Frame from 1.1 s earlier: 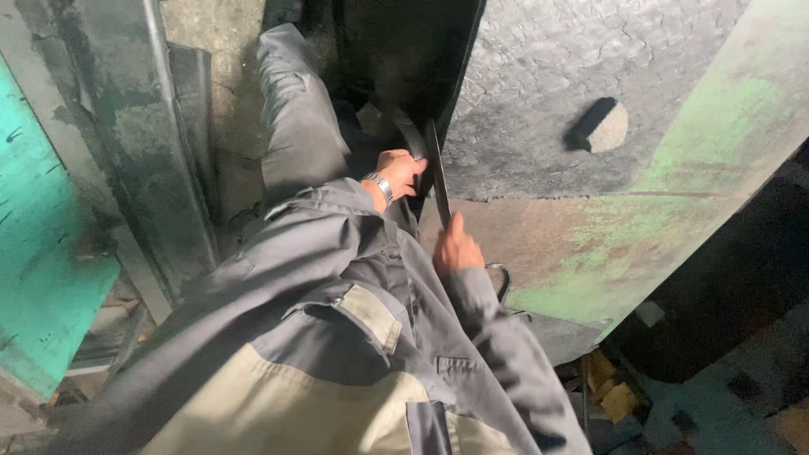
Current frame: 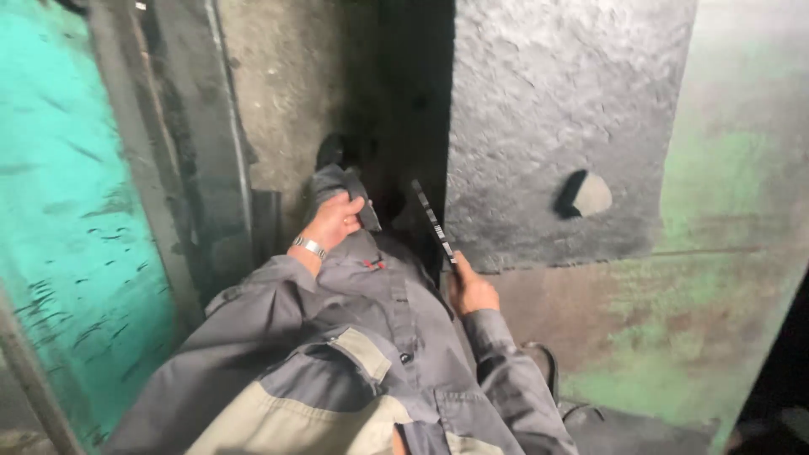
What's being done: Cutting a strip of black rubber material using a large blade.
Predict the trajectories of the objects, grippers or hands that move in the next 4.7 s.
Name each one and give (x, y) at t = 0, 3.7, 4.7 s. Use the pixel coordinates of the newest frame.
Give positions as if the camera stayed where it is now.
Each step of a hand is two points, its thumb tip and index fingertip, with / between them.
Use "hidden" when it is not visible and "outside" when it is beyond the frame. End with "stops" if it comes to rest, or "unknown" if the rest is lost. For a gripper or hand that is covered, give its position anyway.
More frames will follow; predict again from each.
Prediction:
long black rubber strip: (363, 202) outside outside
right hand: (450, 276)/(455, 251) outside outside

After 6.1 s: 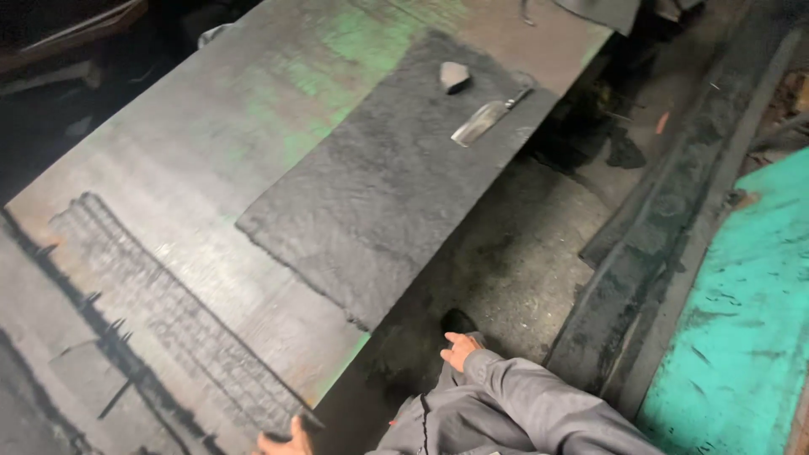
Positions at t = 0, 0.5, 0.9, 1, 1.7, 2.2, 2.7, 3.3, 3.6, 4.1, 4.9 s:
large black rubber sheet: (392, 177) (392, 177) (392, 177) (392, 177) (352, 217) (388, 276) (382, 292) (379, 297) (384, 299) (337, 291) (407, 251)
left hand: (294, 408)/(253, 427) (346, 325)/(345, 325) (338, 284)/(345, 289) (336, 284)/(344, 290) (319, 349)/(323, 361) (341, 387)/(344, 396) (352, 399)/(355, 415) (363, 402)/(369, 409) (365, 402)/(372, 413) (370, 404)/(355, 405) (392, 390)/(407, 390)
right hand: (441, 352)/(446, 332) (505, 325)/(512, 316) (519, 331)/(525, 333) (512, 330)/(517, 333) (505, 252)/(502, 272) unknown

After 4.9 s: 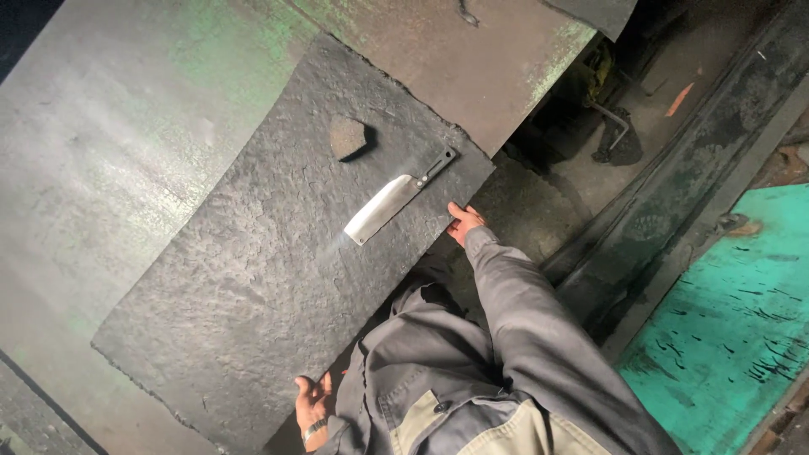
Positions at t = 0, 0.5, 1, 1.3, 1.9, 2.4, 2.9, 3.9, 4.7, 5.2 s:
steel cleaver with black handle: (393, 202) (393, 202) (393, 202) (393, 202) (393, 202) (393, 202) (393, 202) (411, 195) (402, 63) (393, 137)
large black rubber sheet: (291, 246) (288, 253) (328, 225) (307, 258) (311, 293) (277, 251) (239, 241) (273, 182) stops
left hand: (294, 376)/(309, 377) (300, 388)/(314, 386) (239, 381)/(244, 375) (232, 429)/(244, 449) (232, 454)/outside (233, 394)/(249, 398) (244, 404)/(263, 400) (275, 373)/(289, 371) (289, 372)/(301, 368) (293, 378)/(304, 372)
right hand: (452, 204)/(452, 198) (442, 204)/(442, 198) (459, 240)/(448, 242) (454, 249)/(450, 274) (453, 284)/(453, 305) (428, 233)/(425, 240) (390, 203)/(390, 168) (408, 202)/(408, 184) (392, 65)/(390, 51) (385, 120)/(380, 118)

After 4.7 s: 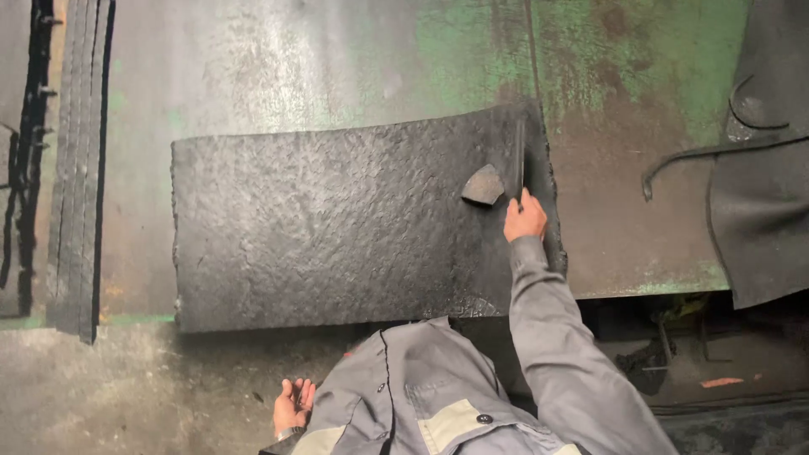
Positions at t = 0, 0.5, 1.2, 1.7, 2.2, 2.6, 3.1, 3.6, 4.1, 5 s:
steel cleaver with black handle: (521, 164) (476, 215) (529, 209) (424, 286) (304, 339) (314, 323) (306, 319) (335, 313) (343, 312) (333, 311)
large black rubber sheet: (360, 225) (360, 225) (360, 225) (360, 225) (380, 281) (343, 300) (305, 336) (282, 368) (261, 402) outside
left hand: (283, 378)/(294, 378) (283, 386)/(294, 385) (323, 412)/(328, 405) (284, 391)/(281, 388) (292, 368)/(287, 361) (286, 372)/(285, 364) (282, 374)/(284, 367) (286, 371)/(288, 365) (289, 368)/(292, 363) (297, 362)/(306, 367)
right hand: (510, 201)/(515, 189) (477, 238)/(474, 231) (524, 267)/(527, 244) (435, 391)/(419, 356) (298, 418)/(268, 409) (303, 392)/(273, 374) (302, 381)/(270, 364) (329, 379)/(293, 362) (334, 379)/(298, 362) (327, 375)/(293, 358)

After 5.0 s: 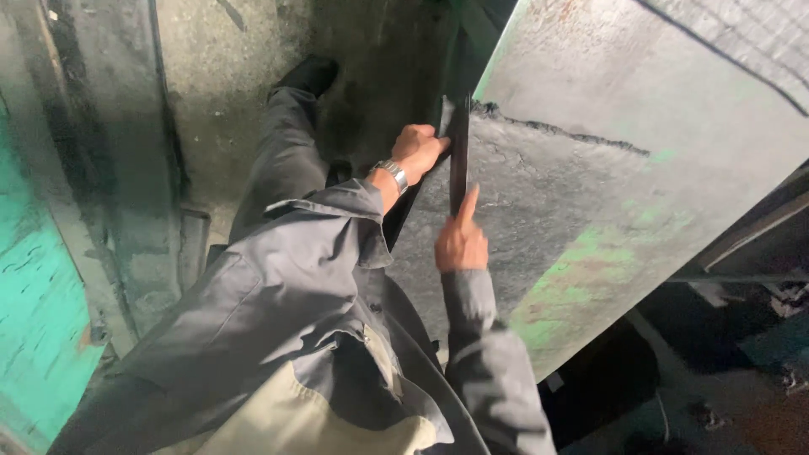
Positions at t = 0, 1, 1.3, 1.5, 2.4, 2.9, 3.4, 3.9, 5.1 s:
steel cleaver with black handle: (460, 162) (465, 128) (458, 145) (460, 151) (456, 126) (451, 183) (450, 204) (459, 137) (456, 152)
long black rubber strip: (444, 129) (448, 119) (444, 106) (445, 108) (437, 115) (439, 112) (426, 116) (437, 136) (425, 127)
left hand: (448, 139)/(437, 149) (451, 150)/(436, 157) (446, 135)/(437, 143) (445, 134)/(436, 143) (448, 144)/(436, 151) (445, 142)/(437, 149) (440, 135)/(434, 146) (443, 158)/(435, 162) (433, 147)/(428, 152)
right hand: (447, 217)/(482, 183) (457, 180)/(487, 146) (452, 201)/(482, 167) (448, 211)/(481, 177) (450, 180)/(478, 146) (441, 240)/(472, 209) (441, 254)/(472, 223) (449, 191)/(475, 160) (443, 215)/(474, 183)

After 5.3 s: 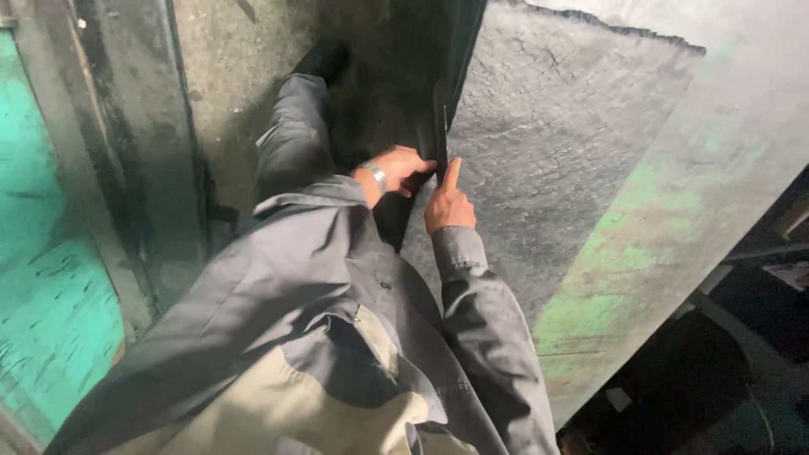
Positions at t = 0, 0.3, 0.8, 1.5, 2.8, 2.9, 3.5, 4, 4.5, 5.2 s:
steel cleaver with black handle: (441, 136) (441, 161) (444, 145) (444, 147) (444, 168) (444, 162) (439, 219) (438, 165) (433, 173) (525, 276)
long black rubber strip: (425, 139) (422, 134) (420, 138) (424, 149) (418, 147) (418, 150) (418, 156) (412, 155) (402, 157) (412, 160)
left hand: (435, 156)/(428, 163) (436, 158)/(427, 163) (433, 155)/(424, 162) (438, 170)/(427, 177) (426, 166)/(421, 169) (429, 167)/(423, 174) (427, 174)/(415, 170) (423, 166)/(414, 173) (412, 166)/(410, 171) (408, 170)/(406, 167)
right hand: (439, 194)/(464, 159) (439, 220)/(469, 190) (439, 198)/(463, 173) (441, 199)/(464, 175) (439, 223)/(461, 201) (438, 216)/(458, 191) (435, 268)/(453, 248) (432, 220)/(449, 201) (432, 229)/(448, 207) (491, 304)/(486, 301)

